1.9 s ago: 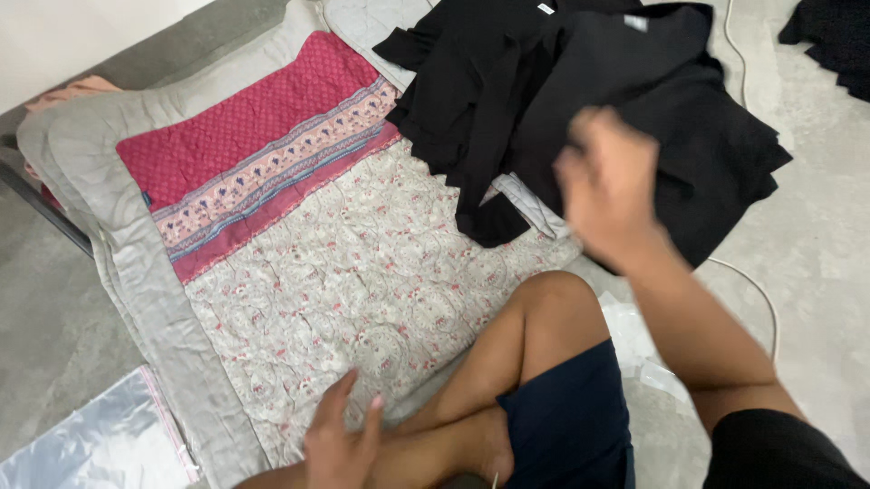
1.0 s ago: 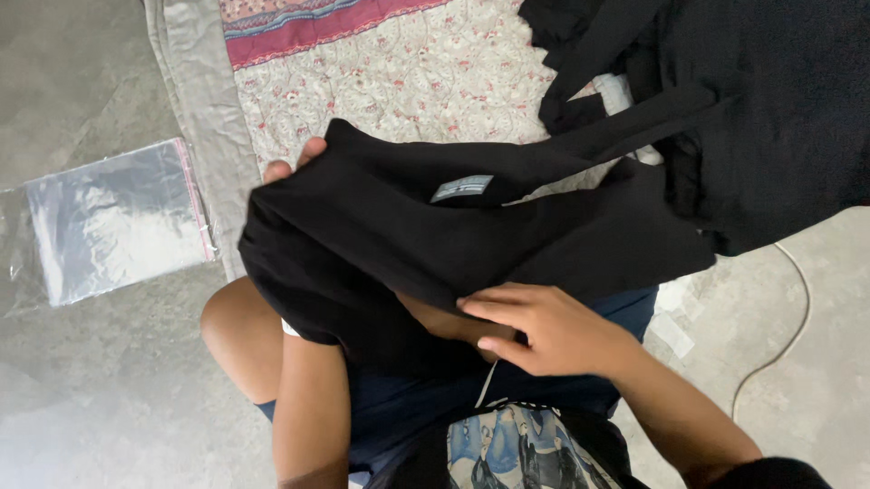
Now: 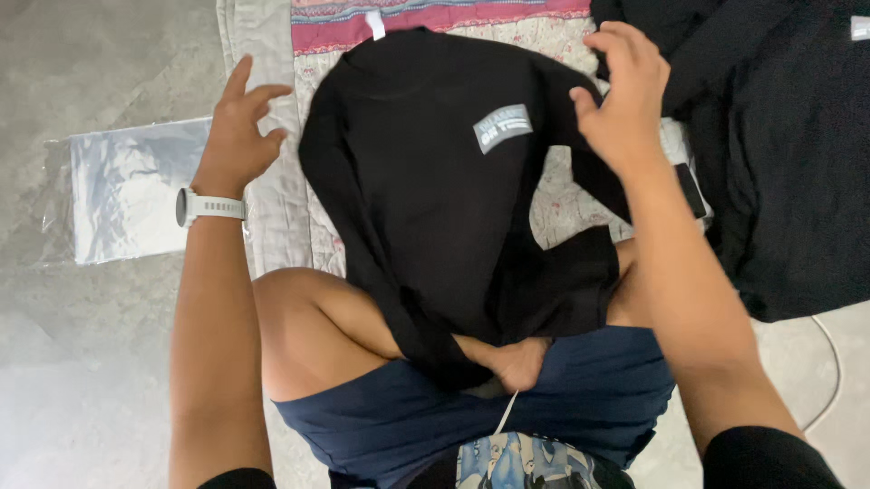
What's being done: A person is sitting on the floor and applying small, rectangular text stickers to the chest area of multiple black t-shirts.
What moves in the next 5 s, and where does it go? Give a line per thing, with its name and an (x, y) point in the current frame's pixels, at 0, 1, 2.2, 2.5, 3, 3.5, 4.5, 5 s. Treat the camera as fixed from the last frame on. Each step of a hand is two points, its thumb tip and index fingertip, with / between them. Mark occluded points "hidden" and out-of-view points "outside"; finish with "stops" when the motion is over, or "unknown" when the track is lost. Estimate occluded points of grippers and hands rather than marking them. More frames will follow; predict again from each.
black long-sleeve shirt: (442, 204) (457, 181) (456, 184) (453, 187) (452, 189) (453, 191) (455, 187) (460, 189)
translucent sticker transfer film: (503, 126) (474, 135) (474, 138) (472, 138) (471, 140) (479, 140) (509, 139) (633, 181)
left hand: (297, 131)/(298, 97) (349, 209)/(338, 191) (456, 203)/(448, 161) (454, 204)/(447, 160) (452, 206)/(449, 159) (453, 206)/(455, 154) (453, 206)/(454, 155) (453, 215)/(453, 176)
right hand: (580, 101)/(589, 57) (581, 202)/(607, 189) (458, 165)/(465, 158) (462, 158)/(465, 159) (470, 152)/(473, 153) (494, 145)/(495, 147) (534, 142)/(534, 145) (657, 188)/(670, 180)

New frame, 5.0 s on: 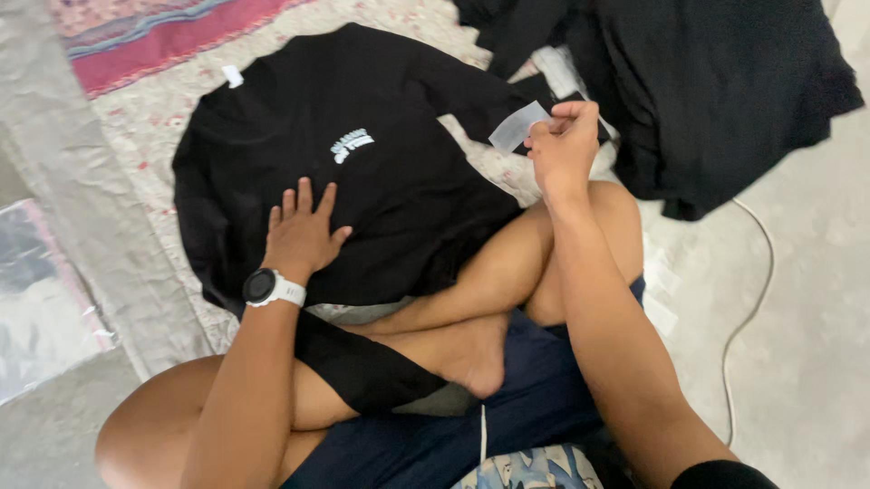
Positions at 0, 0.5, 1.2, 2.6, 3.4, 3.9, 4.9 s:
black long-sleeve shirt: (347, 197) (351, 186) (328, 198) outside outside stops
black long-sleeve shirt: (720, 95) (720, 95) (720, 95) (720, 95) (720, 95) (720, 95) outside
left hand: (346, 231)/(329, 188) (423, 293)/(413, 264) (232, 266)/(183, 290) unknown
right hand: (541, 128)/(551, 114) (665, 266)/(671, 264) (538, 142)/(535, 126) outside (80, 401)/(92, 398) (452, 217)/(448, 199) (626, 60)/(622, 56)

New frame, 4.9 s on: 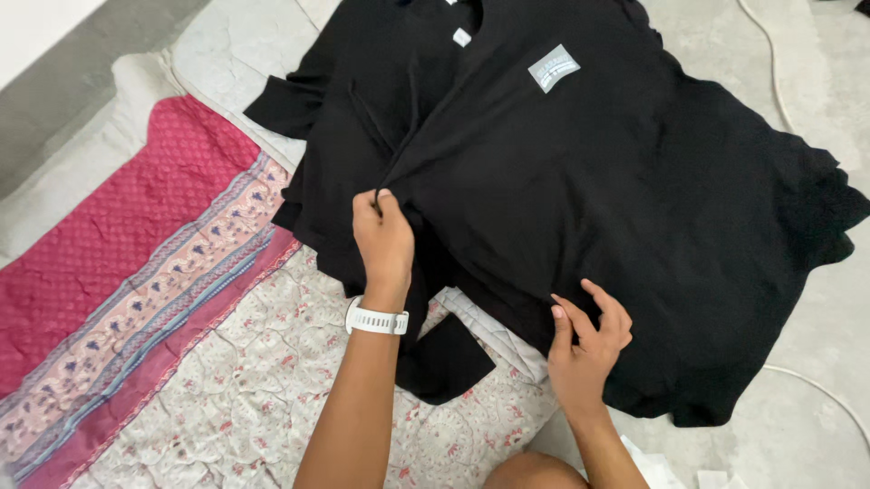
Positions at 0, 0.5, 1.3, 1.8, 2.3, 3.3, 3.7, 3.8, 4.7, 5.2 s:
black long-sleeve shirt: (612, 204) outside outside outside outside outside outside outside outside outside
translucent sticker transfer film: (553, 68) (387, 314) (312, 447) (295, 488) outside (300, 475) (302, 471) (304, 469) (403, 395) hidden
left hand: (381, 190)/(385, 195) (93, 452)/(92, 461) outside outside outside outside outside outside outside outside
right hand: (560, 305)/(555, 295) outside outside/(397, 465) outside/(352, 469) (315, 488)/(318, 473) (324, 456)/(334, 454) (337, 437)/(344, 438) (342, 432)/(349, 435) (439, 374)/(443, 367) (727, 477)/(733, 471)

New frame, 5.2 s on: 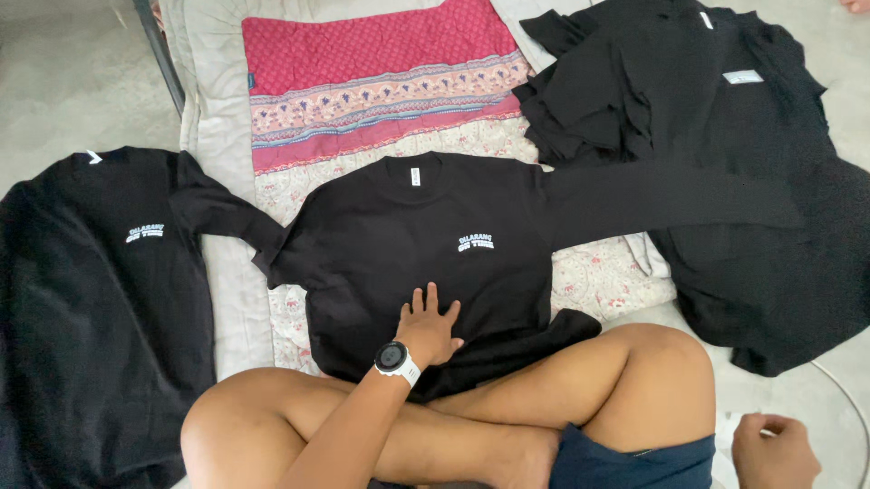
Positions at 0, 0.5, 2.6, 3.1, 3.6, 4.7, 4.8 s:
black long-sleeve shirt: (428, 278) (437, 278) hidden (38, 344) (97, 290) (89, 334) (89, 334)
left hand: (460, 340)/(455, 301) (352, 274)/(339, 280) unknown
right hand: (762, 417)/(763, 424) (634, 256)/(631, 243) outside (157, 216)/(143, 204) (221, 192)/(232, 172) (380, 319)/(379, 280) (382, 317)/(384, 278)

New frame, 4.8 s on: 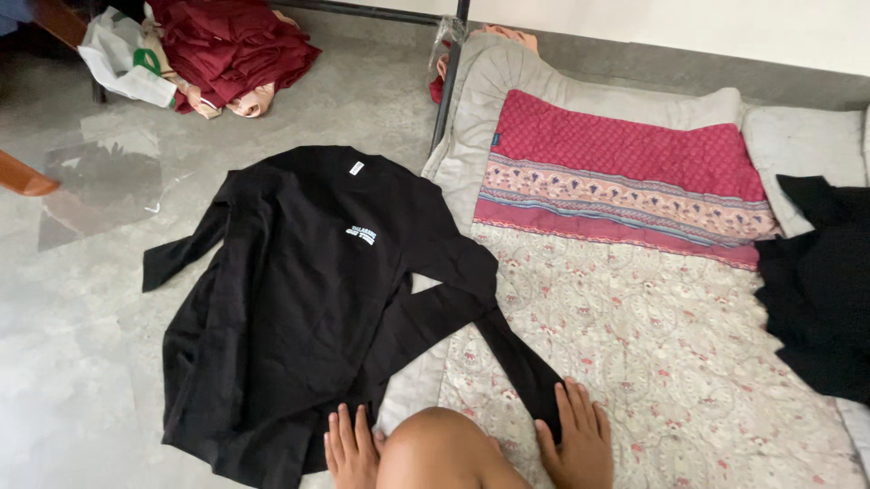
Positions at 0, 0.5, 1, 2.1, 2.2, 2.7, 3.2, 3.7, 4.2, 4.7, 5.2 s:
left hand: (375, 435)/(358, 409) (362, 431)/(357, 407) (360, 425)/(351, 401) outside outside outside outside outside outside outside (719, 303)/(726, 282)
right hand: (540, 423)/(559, 386) (542, 421)/(561, 384) (539, 419)/(557, 382) outside outside outside outside outside outside outside (720, 481)/(716, 472)

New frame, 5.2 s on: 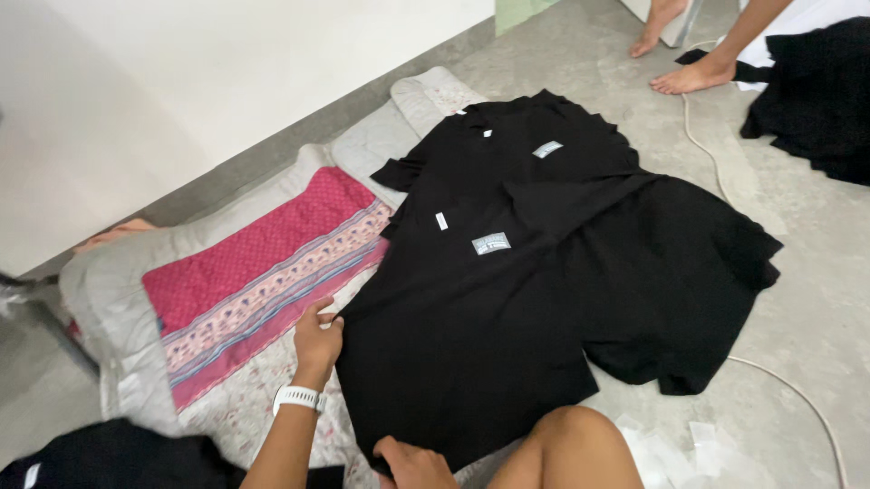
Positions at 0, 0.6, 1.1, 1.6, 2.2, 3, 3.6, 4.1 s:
black long-sleeve shirt: (462, 333) (351, 464) (337, 482) outside (314, 488) (277, 445) (285, 443) (278, 440)
translucent sticker transfer film: (491, 243) (391, 360) (383, 368) (370, 387) (362, 396) stops
left hand: (341, 322)/(337, 303) outside/(226, 472) (269, 472)/(255, 485) (243, 461)/(233, 464) (361, 475)/(350, 455) (354, 449)/(344, 422) stops
right hand: (373, 471)/(380, 460) (462, 388)/(478, 364) (461, 421)/(468, 389) (475, 414)/(471, 410) (409, 441)/(400, 418) (349, 420)/(353, 414) (353, 419)/(354, 407) (354, 411)/(359, 412)

